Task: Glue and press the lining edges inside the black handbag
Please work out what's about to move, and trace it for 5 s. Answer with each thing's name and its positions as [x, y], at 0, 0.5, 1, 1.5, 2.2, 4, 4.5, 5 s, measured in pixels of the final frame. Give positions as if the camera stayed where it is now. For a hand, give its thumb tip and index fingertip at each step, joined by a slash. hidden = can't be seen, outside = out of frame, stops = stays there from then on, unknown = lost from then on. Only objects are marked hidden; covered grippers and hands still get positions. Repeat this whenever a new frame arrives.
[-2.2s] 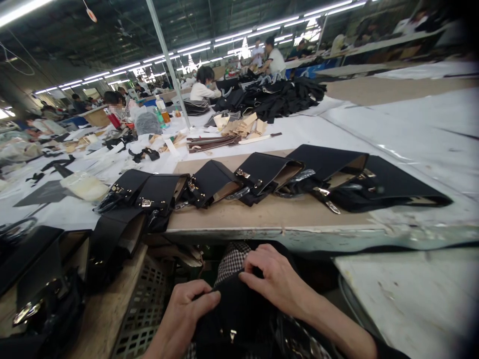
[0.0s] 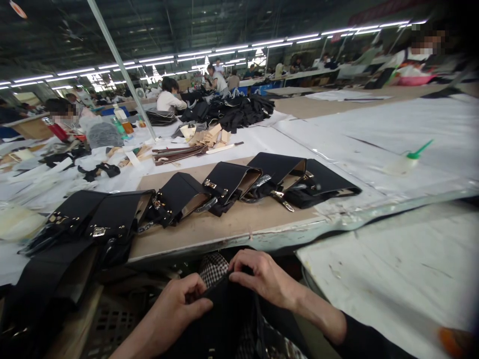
black handbag with gold hardware: [228, 321] [232, 318] [244, 310] [246, 307] [262, 315] [256, 315] [256, 306] [266, 309]
left hand: [211, 302]/[204, 305] [227, 285]/[221, 295] [227, 280]/[218, 294] [231, 279]/[226, 292] [246, 286]/[246, 286] unknown
right hand: [232, 275]/[236, 277] [238, 276]/[240, 279] [251, 273]/[252, 275] [251, 271]/[256, 275] [267, 277]/[272, 281] [258, 263]/[269, 269] [258, 261]/[266, 266] [259, 268]/[267, 265]

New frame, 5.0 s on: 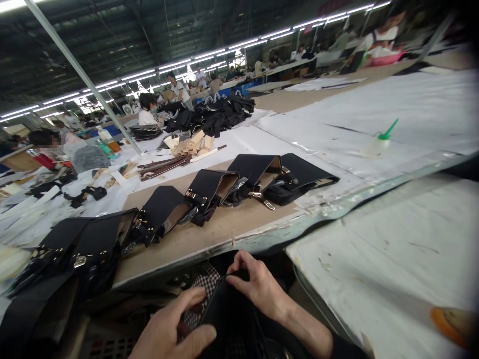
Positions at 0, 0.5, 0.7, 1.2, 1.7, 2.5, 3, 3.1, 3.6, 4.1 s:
black handbag with gold hardware: [236, 321] [236, 321] [237, 319] [234, 325] [235, 358] [237, 350] [238, 350] [239, 351] [238, 357] [254, 358]
right hand: [231, 278]/[238, 274] [243, 283]/[244, 276] [242, 282]/[244, 275] [251, 306]/[246, 269] outside/[268, 306] [266, 329]/[256, 315] [262, 320]/[261, 318] [263, 318]/[264, 320] [229, 318]/[253, 321] [300, 352]/[271, 308]

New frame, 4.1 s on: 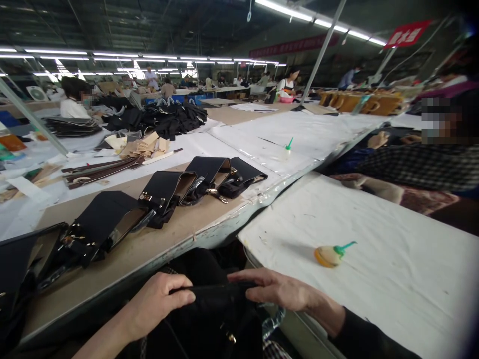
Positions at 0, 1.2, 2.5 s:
black handbag with gold hardware: [217, 322] [188, 330] outside
left hand: [194, 293]/[191, 305] [165, 312]/[169, 309] [171, 312]/[145, 341]
right hand: [248, 298]/[228, 278] [194, 314]/[177, 304] [227, 321]/[228, 339]

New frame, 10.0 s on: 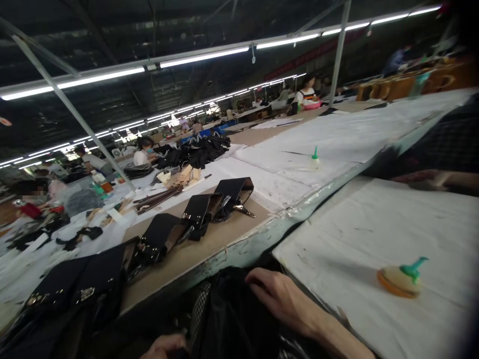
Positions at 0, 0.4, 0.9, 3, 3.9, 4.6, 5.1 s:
black handbag with gold hardware: [234, 319] [221, 322] [208, 325] [205, 319] [212, 321] [211, 330] [223, 316]

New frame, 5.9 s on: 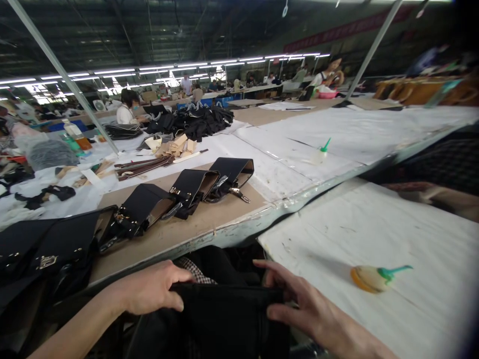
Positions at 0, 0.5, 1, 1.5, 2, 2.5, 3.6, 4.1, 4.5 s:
black handbag with gold hardware: [223, 321] [223, 312] [225, 315] [225, 323] [235, 313] [237, 317] [238, 295] [221, 294] [218, 295]
left hand: [183, 307]/[196, 299] [214, 276]/[215, 285] [215, 280]/[216, 292] [253, 290]/[239, 301] [233, 281]/[216, 290] [229, 284]/[224, 296] [218, 266]/[217, 269] [215, 273]/[213, 274] [207, 270]/[211, 276]
right hand: [272, 310]/[256, 267] [256, 289]/[246, 292] [249, 299]/[249, 309] [247, 303]/[249, 315] [264, 295]/[256, 312] [266, 297]/[269, 319] [264, 278]/[256, 288] [220, 266]/[213, 261] [220, 268]/[213, 270]

